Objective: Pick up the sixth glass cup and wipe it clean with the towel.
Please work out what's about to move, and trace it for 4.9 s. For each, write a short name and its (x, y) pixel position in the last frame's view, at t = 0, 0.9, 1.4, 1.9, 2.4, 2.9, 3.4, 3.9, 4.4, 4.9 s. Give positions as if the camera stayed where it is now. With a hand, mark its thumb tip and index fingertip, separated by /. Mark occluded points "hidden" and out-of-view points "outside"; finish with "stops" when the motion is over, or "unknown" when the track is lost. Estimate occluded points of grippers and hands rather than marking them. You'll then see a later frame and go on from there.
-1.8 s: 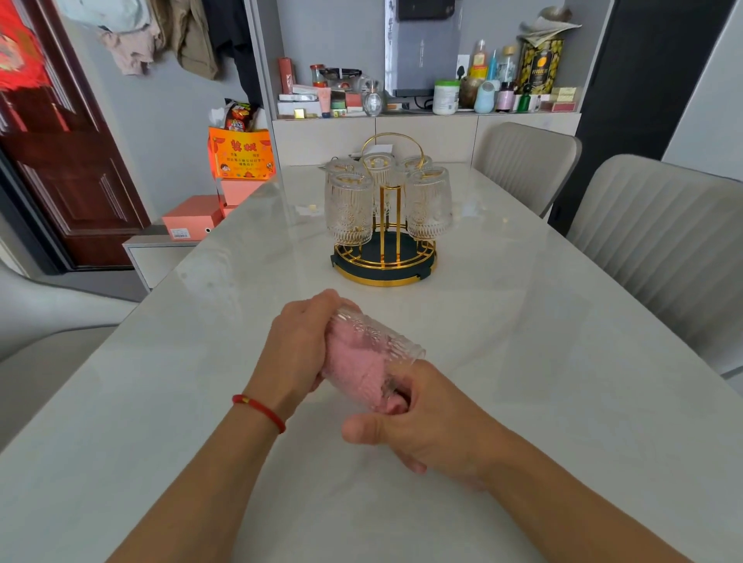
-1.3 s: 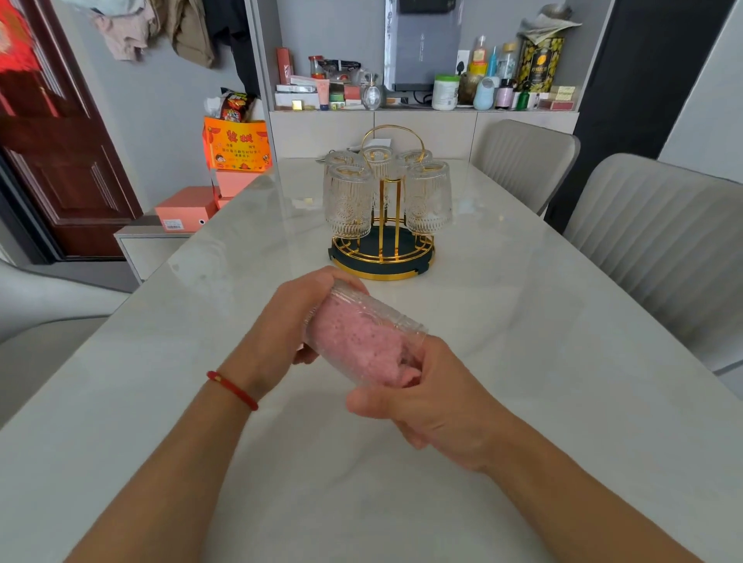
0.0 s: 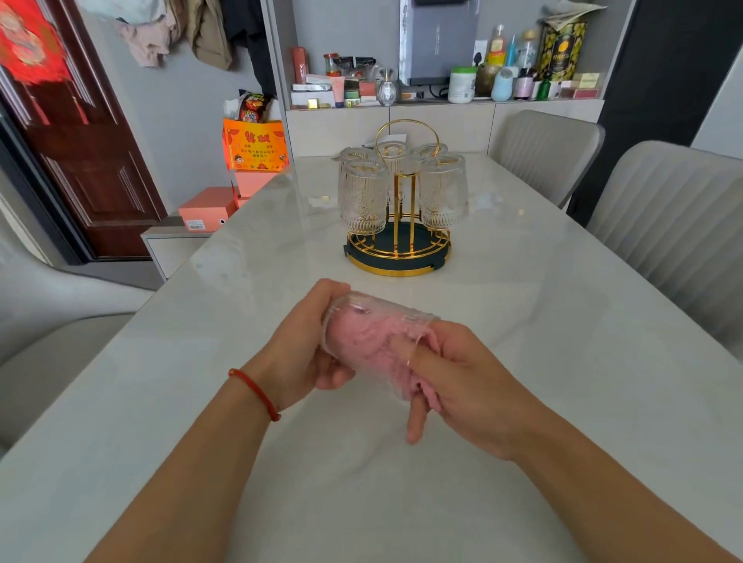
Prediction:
clear ribbed glass cup: (378, 342) (372, 347) (378, 332) (394, 337) (397, 334) (398, 330) (388, 339) (385, 334) (386, 342) (382, 335)
pink towel: (378, 348) (377, 349) (385, 338) (400, 343) (403, 339) (404, 336) (394, 345) (392, 340) (395, 345) (391, 341)
left hand: (349, 290)/(379, 320) (345, 286)/(384, 316) (344, 276)/(386, 295) (365, 285)/(395, 293) (364, 288)/(402, 299) (368, 282)/(399, 296) (357, 294)/(398, 309) (353, 296)/(382, 314) (357, 295)/(381, 324) (350, 281)/(364, 309)
right hand: (395, 356)/(381, 358) (389, 346)/(367, 364) (398, 322)/(386, 369) (412, 326)/(411, 347) (413, 328)/(400, 345) (415, 325)/(398, 341) (410, 327)/(405, 370) (408, 327)/(408, 358) (406, 332)/(424, 373) (407, 333)/(425, 364)

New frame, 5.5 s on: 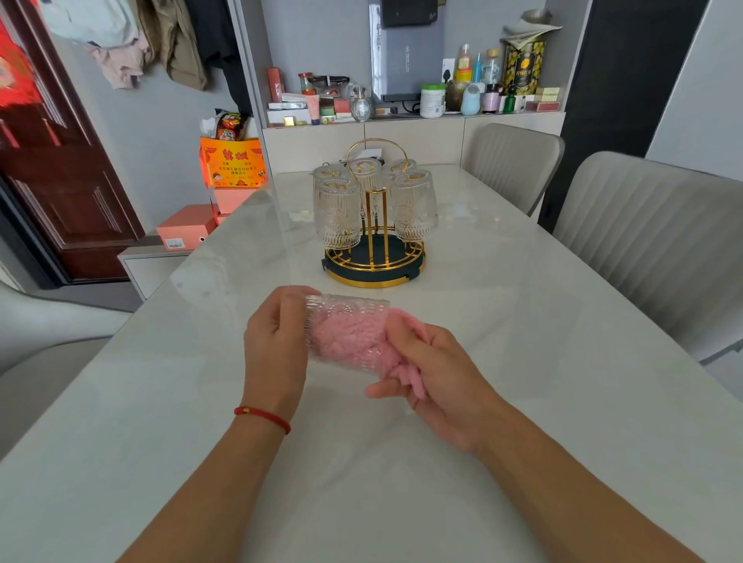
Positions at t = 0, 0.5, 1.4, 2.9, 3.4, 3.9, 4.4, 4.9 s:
clear ribbed glass cup: (347, 333) (386, 335) (404, 335) (373, 306) (358, 315) (370, 333) (379, 328) (374, 328)
pink towel: (369, 341) (408, 339) (427, 336) (485, 291) (419, 316) (404, 371) (414, 365) (418, 368)
left hand: (293, 293)/(324, 299) (354, 302)/(366, 320) (388, 367)/(385, 302) (337, 316)/(351, 289) (334, 304)/(369, 305) (338, 312)/(348, 324) (345, 300)/(352, 331) (335, 296)/(356, 338)
right hand: (384, 319)/(361, 348) (435, 312)/(414, 320) (451, 313)/(437, 315) (541, 267)/(520, 269) (453, 276)/(402, 275) (404, 319)/(392, 332) (414, 313)/(414, 335) (414, 311)/(423, 326)

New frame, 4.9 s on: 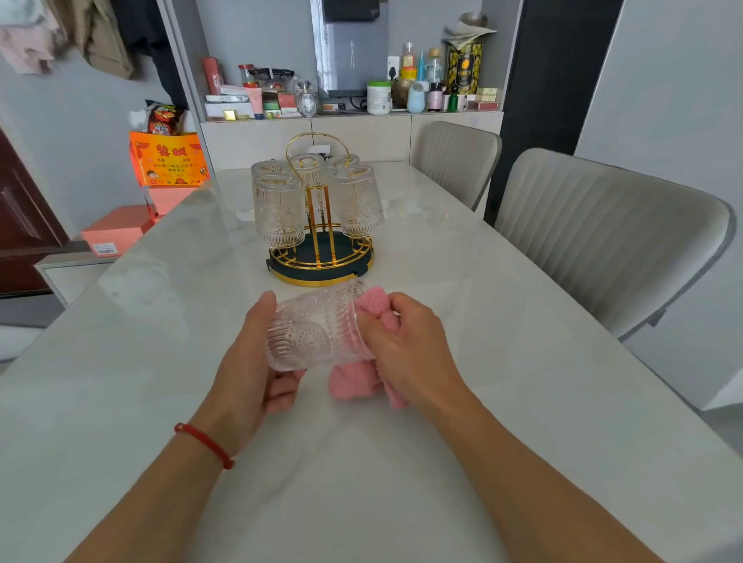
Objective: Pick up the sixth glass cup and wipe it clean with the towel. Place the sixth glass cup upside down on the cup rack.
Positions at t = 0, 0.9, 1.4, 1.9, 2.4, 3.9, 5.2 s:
clear ribbed glass cup: (317, 329) (320, 336) (309, 358) (316, 345) (322, 327) (285, 264) (322, 217)
pink towel: (363, 366) (366, 342) (358, 323) (370, 324) (381, 316) (368, 307) (392, 314)
left hand: (273, 297)/(298, 341) (279, 300)/(294, 349) (285, 319)/(281, 366) (280, 305)/(293, 367) (292, 295)/(300, 335) (328, 273)/(280, 239) (369, 237)/(348, 220)
right hand: (357, 309)/(367, 323) (353, 313)/(361, 303) (339, 331)/(343, 307) (349, 310)/(353, 294) (361, 304)/(366, 285) (365, 294)/(362, 309) (414, 270)/(385, 287)

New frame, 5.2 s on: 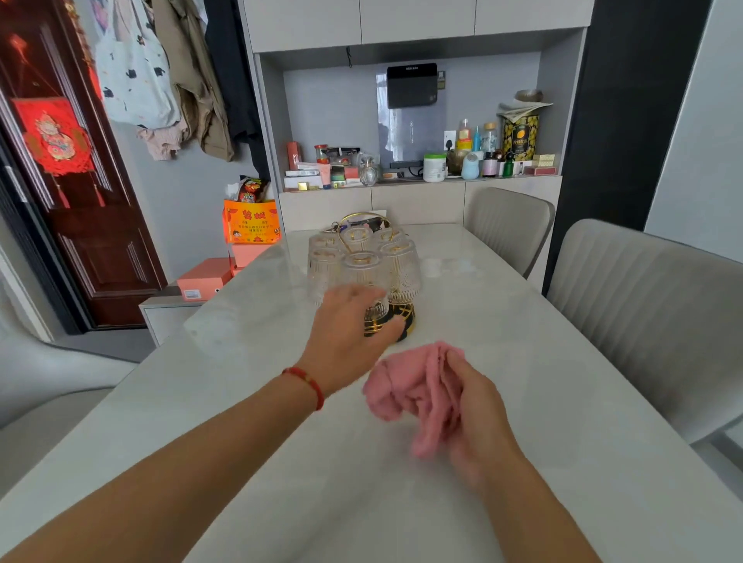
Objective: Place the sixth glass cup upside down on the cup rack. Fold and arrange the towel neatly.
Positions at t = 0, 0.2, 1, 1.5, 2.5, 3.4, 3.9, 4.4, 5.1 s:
pink towel: (418, 391) (388, 402) (394, 497) (381, 502) (407, 474) (368, 464) (302, 376) (437, 312) (485, 343)
left hand: (399, 314)/(383, 295) (383, 380)/(375, 380) (356, 527)/(360, 475) (346, 452)/(344, 481) (385, 518)/(363, 486) (317, 412)/(313, 418) (284, 228)/(274, 255) (372, 200)/(382, 229) (454, 255)/(457, 230)
right hand: (442, 348)/(413, 363) (397, 360)/(381, 368) (442, 467)/(448, 434) (437, 475)/(427, 484) (446, 405)/(425, 396) (432, 407)/(431, 384) (399, 296)/(426, 293) (483, 195)/(527, 205) (560, 255)/(591, 237)

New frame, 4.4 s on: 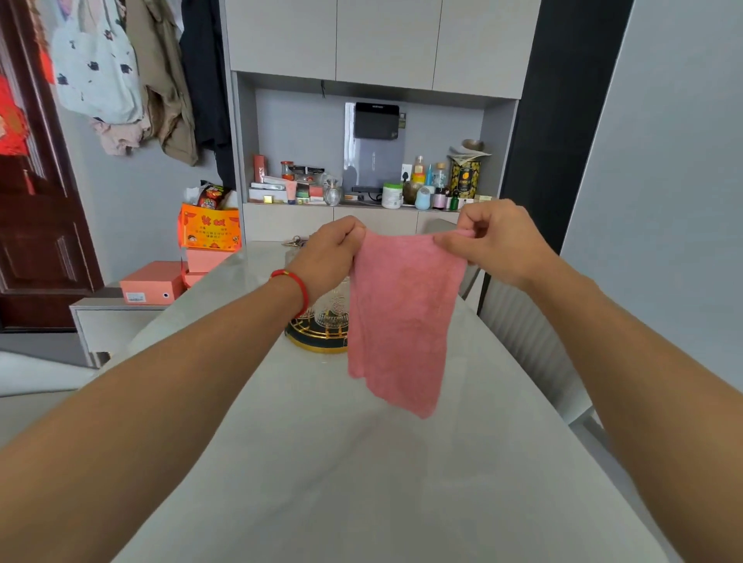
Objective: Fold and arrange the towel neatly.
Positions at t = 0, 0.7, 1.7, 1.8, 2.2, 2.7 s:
pink towel: (402, 316) (434, 340) (419, 427) (422, 431) (427, 415) (425, 404)
left hand: (358, 230)/(365, 252) (415, 275)/(418, 257) (386, 384)/(386, 376) (404, 401)/(403, 387) (393, 391)/(394, 400) (411, 405)/(398, 398)
right hand: (438, 235)/(466, 245) (486, 280)/(505, 270) (455, 401)/(458, 373) (448, 415)/(442, 385) (461, 397)/(457, 395) (443, 397)/(457, 401)

